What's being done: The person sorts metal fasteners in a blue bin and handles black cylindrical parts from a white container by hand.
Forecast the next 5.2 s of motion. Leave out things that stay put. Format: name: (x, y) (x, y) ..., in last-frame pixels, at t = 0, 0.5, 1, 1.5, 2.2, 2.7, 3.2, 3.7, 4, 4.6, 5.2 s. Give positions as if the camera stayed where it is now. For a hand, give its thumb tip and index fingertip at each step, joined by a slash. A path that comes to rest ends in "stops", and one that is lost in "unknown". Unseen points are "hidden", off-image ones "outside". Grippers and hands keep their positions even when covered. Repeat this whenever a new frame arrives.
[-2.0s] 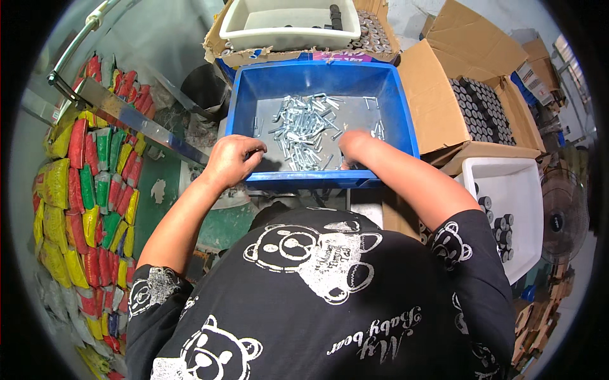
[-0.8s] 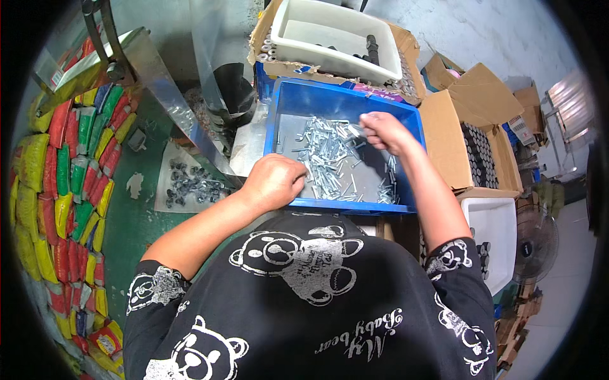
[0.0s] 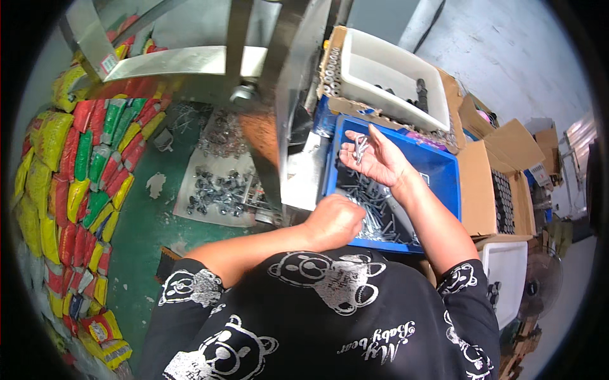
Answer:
handful of black cylindrical parts: hidden hidden (504, 286) (491, 296) (509, 229) (513, 162) (388, 93) (390, 93) (387, 90) (387, 90) (381, 64)
left hand: (358, 222)/(357, 219) (350, 222)/(351, 217) (345, 212)/(346, 209) (347, 214)/(348, 212) (348, 221)/(351, 216) (352, 222)/(354, 218) (354, 222)/(354, 220) stops
right hand: (370, 124)/(348, 134) (347, 128)/(337, 127) (498, 286)/(499, 283) (494, 294)/(497, 292) (499, 224)/(501, 218) (515, 151)/(507, 147) (391, 99)/(390, 93) (386, 93)/(394, 93) (380, 97)/(391, 95) (389, 93)/(391, 88) (375, 71)/(375, 61)

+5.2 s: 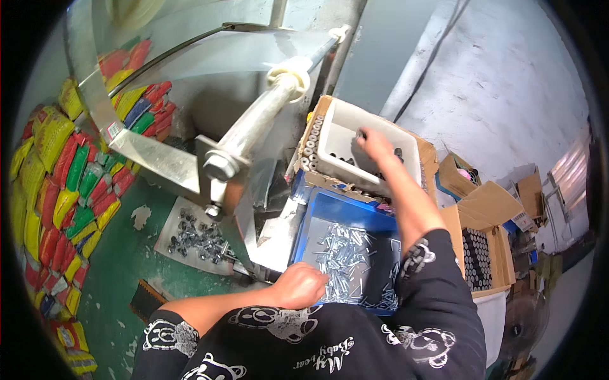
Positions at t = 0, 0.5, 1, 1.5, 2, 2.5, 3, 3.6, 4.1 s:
handful of silver screws: hidden hidden hidden hidden (375, 267) (390, 238) (370, 232) (309, 208) hidden
right hand: (354, 142)/(355, 131) (264, 194)/(264, 192) (325, 231)/(318, 222) (384, 297)/(383, 286) (379, 270)/(379, 271) (389, 230)/(387, 233) (368, 236)/(371, 239) (304, 197)/(299, 203) (328, 220)/(321, 210)

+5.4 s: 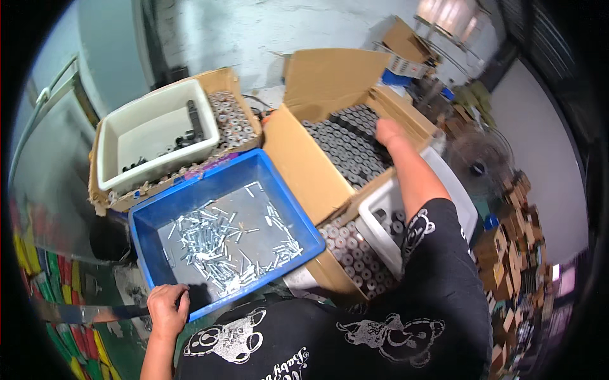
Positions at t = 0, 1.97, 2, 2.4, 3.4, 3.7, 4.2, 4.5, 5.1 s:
handful of black cylindrical parts: hidden (195, 134) (195, 134) (193, 124) (199, 131) (181, 119) (192, 116) (187, 119) (153, 147)
left hand: (184, 293)/(184, 290) (193, 295)/(190, 299) (193, 295)/(191, 299) (198, 296)/(194, 298) (195, 295)/(196, 293) (195, 294)/(196, 293) (195, 295)/(193, 298) (195, 295)/(192, 298) (200, 296)/(197, 297)
right hand: (376, 129)/(377, 129) (201, 133)/(204, 126) (202, 133)/(204, 126) (201, 127)/(200, 119) (199, 137)/(202, 136) (180, 123)/(184, 120) (191, 121)/(193, 116) (187, 123)/(188, 118) (155, 150)/(153, 143)

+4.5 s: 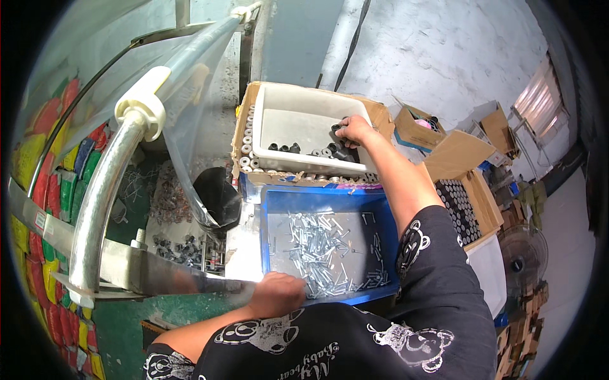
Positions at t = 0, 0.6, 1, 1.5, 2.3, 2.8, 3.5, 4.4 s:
handful of black cylindrical parts: (337, 130) (302, 139) (298, 144) (314, 138) (339, 131) (308, 148) (250, 182) hidden
left hand: (300, 290)/(296, 292) (302, 292)/(298, 292) (302, 292)/(299, 291) (287, 286)/(287, 279) (299, 291)/(300, 288) (298, 288)/(300, 286) (301, 288)/(299, 288) (296, 285)/(297, 281)
right hand: (336, 134)/(336, 129) (304, 143)/(302, 135) (299, 154)/(293, 147) (297, 138)/(295, 134) (336, 137)/(337, 130) (326, 144)/(325, 140) (259, 192)/(257, 181) (290, 228)/(278, 223)

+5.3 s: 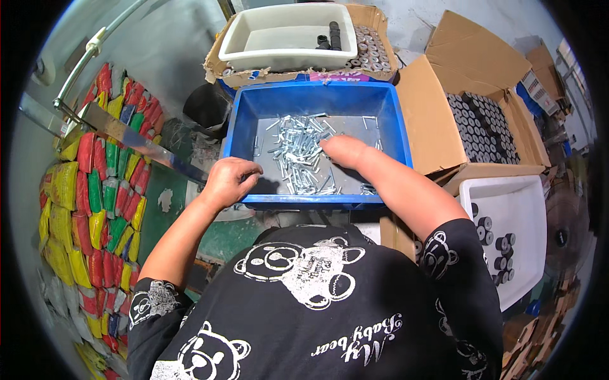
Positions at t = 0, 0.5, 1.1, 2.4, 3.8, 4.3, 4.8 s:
handful of silver screws: hidden (340, 143) (334, 131) hidden hidden hidden hidden
left hand: (256, 176)/(258, 172) (259, 175)/(261, 171) (263, 179)/(266, 176) (254, 174)/(258, 171) (264, 166)/(269, 154) (289, 158)/(293, 152) (252, 178)/(255, 175)
right hand: (329, 150)/(329, 150) (342, 148)/(344, 146) (340, 123)/(342, 122) (490, 210)/(491, 202) (479, 110)/(482, 112) (486, 125)/(487, 125) (490, 147)/(492, 147)

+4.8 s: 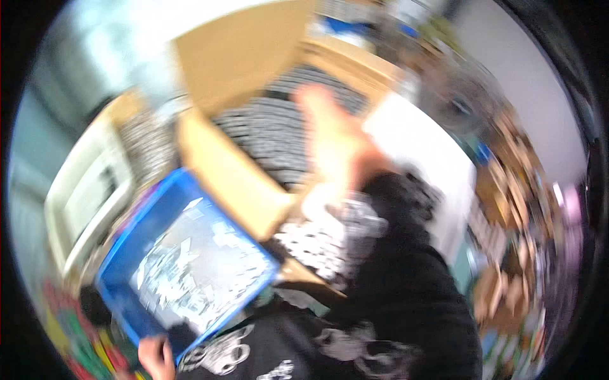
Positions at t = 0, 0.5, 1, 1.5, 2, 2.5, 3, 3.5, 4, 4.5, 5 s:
handful of black cylindrical parts: hidden (130, 127) (118, 162) (103, 117) (108, 165) (107, 186) (101, 194) hidden hidden hidden hidden
left hand: (166, 339)/(165, 335) (172, 341)/(170, 336) (171, 340)/(171, 342) (171, 340)/(171, 343) (180, 338)/(178, 338) (179, 339)/(176, 337) (173, 338)/(172, 342) (175, 339)/(171, 341) (169, 338)/(169, 335) (165, 337)/(163, 332) (164, 338)/(162, 331)
right hand: (324, 111)/(327, 109) (115, 125)/(118, 122) (126, 167)/(128, 155) (100, 125)/(107, 121) (106, 168)/(107, 159) (115, 196)/(110, 188) (102, 194)/(97, 187) (108, 302)/(108, 299) (117, 310)/(114, 311) (200, 251)/(198, 245) (199, 203)/(197, 192)

